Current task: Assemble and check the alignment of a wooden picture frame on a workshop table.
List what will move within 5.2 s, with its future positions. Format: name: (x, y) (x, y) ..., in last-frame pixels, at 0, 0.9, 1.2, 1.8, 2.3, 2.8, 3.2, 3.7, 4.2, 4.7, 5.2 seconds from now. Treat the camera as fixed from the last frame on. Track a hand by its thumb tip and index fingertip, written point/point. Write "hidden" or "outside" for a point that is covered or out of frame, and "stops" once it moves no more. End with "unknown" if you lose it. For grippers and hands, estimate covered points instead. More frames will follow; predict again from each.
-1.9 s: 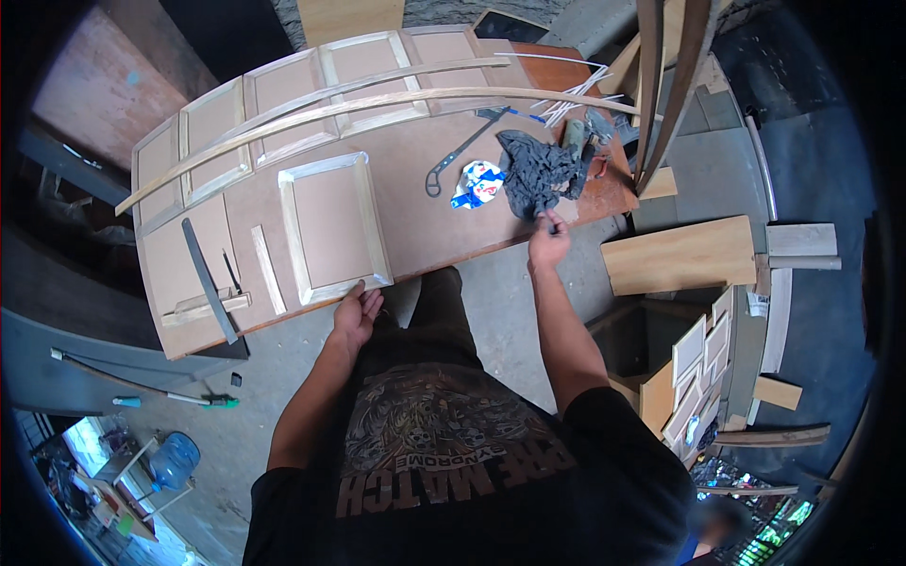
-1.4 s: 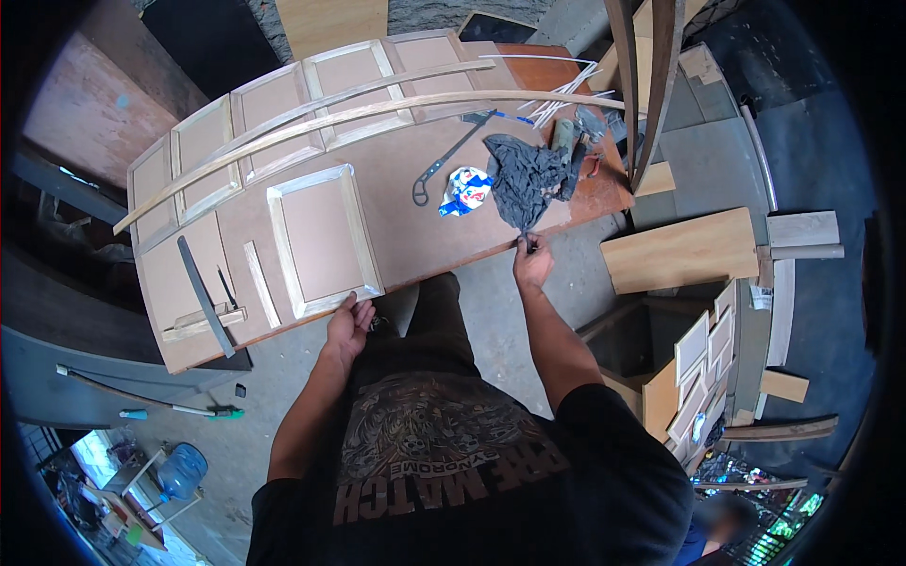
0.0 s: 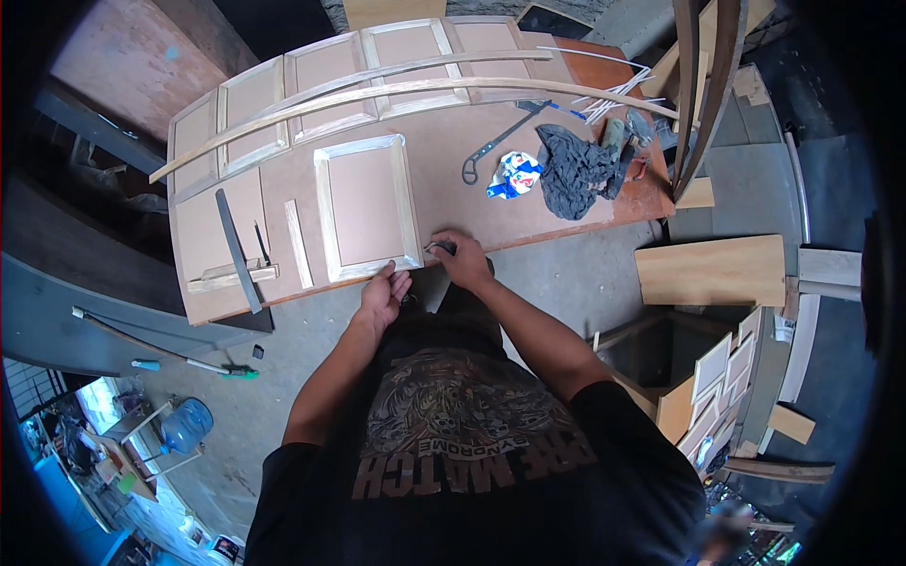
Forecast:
small dark scraper blade: (442, 248) (439, 249) (439, 252) (441, 261) (541, 213) (572, 227) (575, 227) (522, 239) (435, 270) stops
right hand: (433, 247)/(436, 238) (429, 249)/(430, 242) (431, 253)/(431, 246) (432, 265)/(432, 257) (545, 210)/(546, 205) (564, 224)/(570, 222) (566, 221)/(577, 218) (523, 230)/(531, 229) (430, 276)/(441, 265) stops

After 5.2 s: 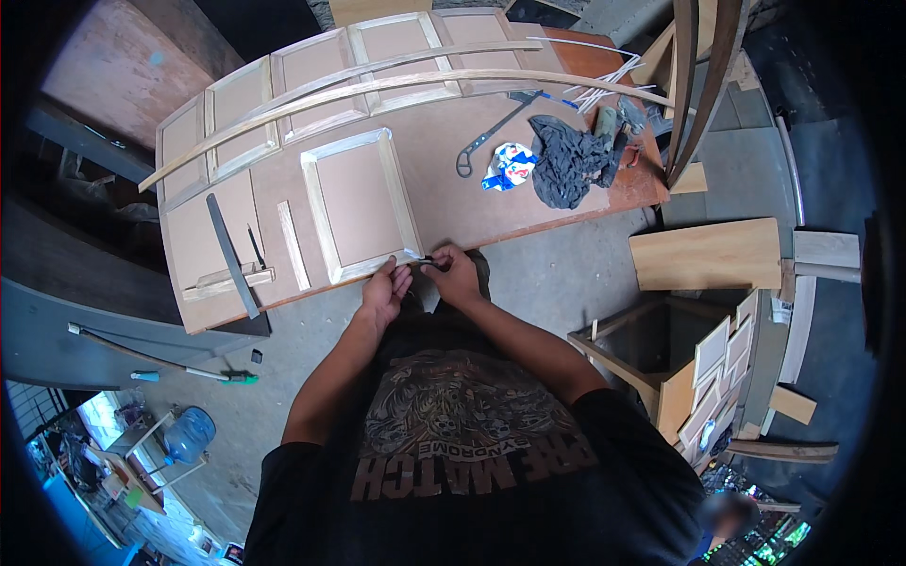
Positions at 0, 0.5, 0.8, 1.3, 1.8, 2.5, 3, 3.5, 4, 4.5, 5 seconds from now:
small dark scraper blade: (428, 262) (434, 261) (441, 249) (563, 207) (551, 235) (568, 216) (491, 235) (440, 245) (436, 245) (438, 249) (441, 253)
right hand: (423, 267)/(435, 256) (427, 266)/(437, 256) (434, 252)/(445, 245) (560, 197)/(570, 200) (555, 221)/(565, 225) (568, 208)/(570, 211) (486, 234)/(495, 221) (433, 249)/(435, 234) (432, 250)/(431, 233) (436, 253)/(431, 231) (440, 256)/(436, 234)

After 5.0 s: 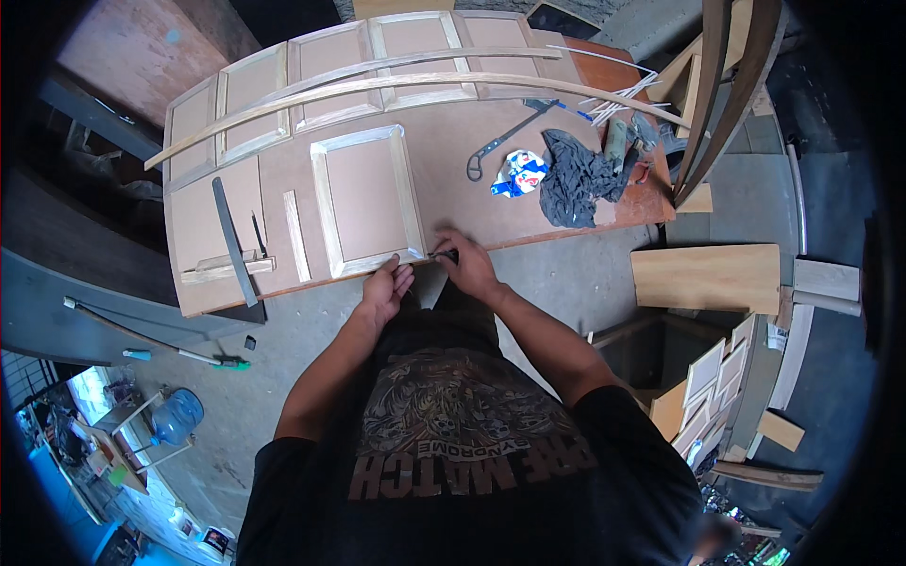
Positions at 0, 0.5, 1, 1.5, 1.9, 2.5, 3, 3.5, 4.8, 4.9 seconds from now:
small dark scraper blade: (444, 255) (440, 245) (440, 250) (444, 250) (443, 252) (438, 265) (439, 262) (442, 262) (447, 245) (474, 235)
right hand: (442, 258)/(440, 235) (439, 248)/(438, 225) (439, 255)/(436, 232) (442, 255)/(441, 232) (441, 256)/(439, 234) (433, 270)/(438, 247) (433, 267)/(439, 245) (435, 264)/(443, 244) (442, 247)/(451, 231) (466, 233)/(476, 222)

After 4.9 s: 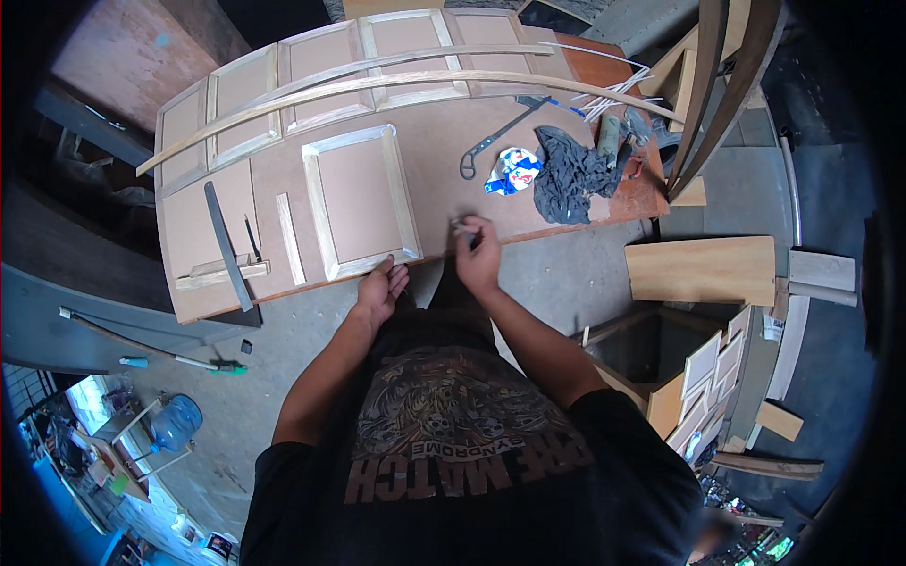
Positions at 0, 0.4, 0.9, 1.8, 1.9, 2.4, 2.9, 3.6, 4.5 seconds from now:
small dark scraper blade: (469, 233) (556, 217) (554, 224) (442, 249) stops
right hand: (461, 232)/(471, 220) (550, 215)/(563, 207) (537, 215)/(554, 207) (433, 250)/(438, 226) (431, 250)/(436, 225) (429, 251)/(430, 229) (431, 259)/(431, 236) (434, 257)/(435, 236) (433, 252)/(432, 232)

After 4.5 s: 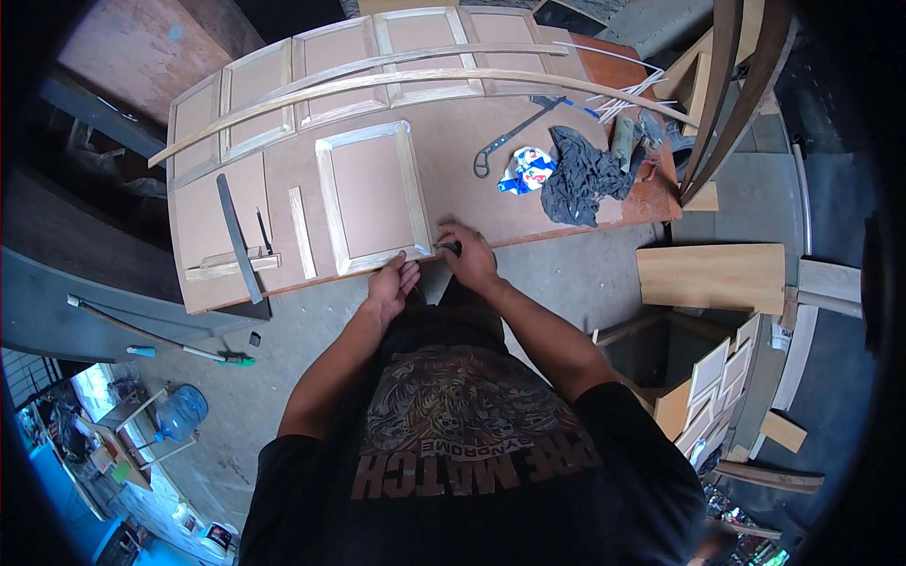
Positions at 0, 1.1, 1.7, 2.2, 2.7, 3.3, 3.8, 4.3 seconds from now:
small dark scraper blade: (450, 246) (451, 257) (444, 259) (445, 251) (451, 250) (457, 239) (464, 233) (464, 224)
left hand: (402, 252)/(406, 255) (402, 252)/(407, 255) (402, 252)/(407, 255) (401, 252)/(407, 255) (402, 252)/(407, 255) (401, 252)/(407, 256) (401, 254)/(407, 258) (386, 262)/(389, 264)
right hand: (445, 249)/(445, 229) (445, 261)/(442, 239) (437, 264)/(442, 240) (435, 260)/(447, 236) (436, 258)/(453, 237) (447, 243)/(459, 226) (452, 239)/(463, 224) (456, 230)/(466, 215)

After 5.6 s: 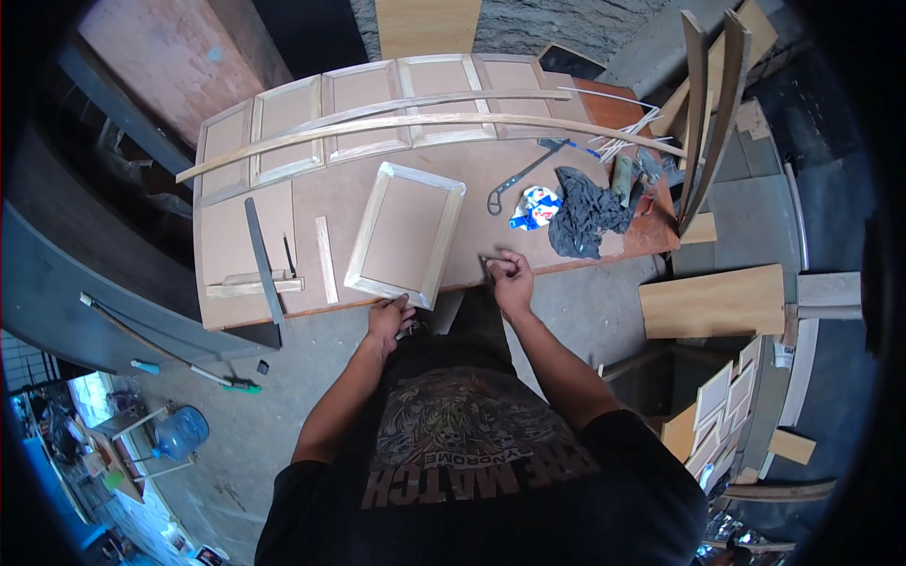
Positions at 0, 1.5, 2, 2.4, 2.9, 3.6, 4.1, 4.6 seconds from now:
small dark scraper blade: (490, 265) (583, 215) (568, 208) (586, 195) (551, 195) (483, 205) (468, 225) (538, 187)
left hand: (407, 295)/(408, 298) (422, 283)/(404, 271) (379, 308)/(364, 301) (363, 324)/(349, 318) (369, 324)/(354, 318) (437, 285)/(422, 266) (448, 280)/(433, 261) (389, 307)/(372, 293)
right hand: (491, 261)/(502, 251) (578, 215)/(581, 211) (569, 215)/(571, 209) (588, 196)/(589, 186) (557, 184)/(547, 183) (480, 206)/(484, 197) (481, 232)/(476, 222) (534, 211)/(541, 182)

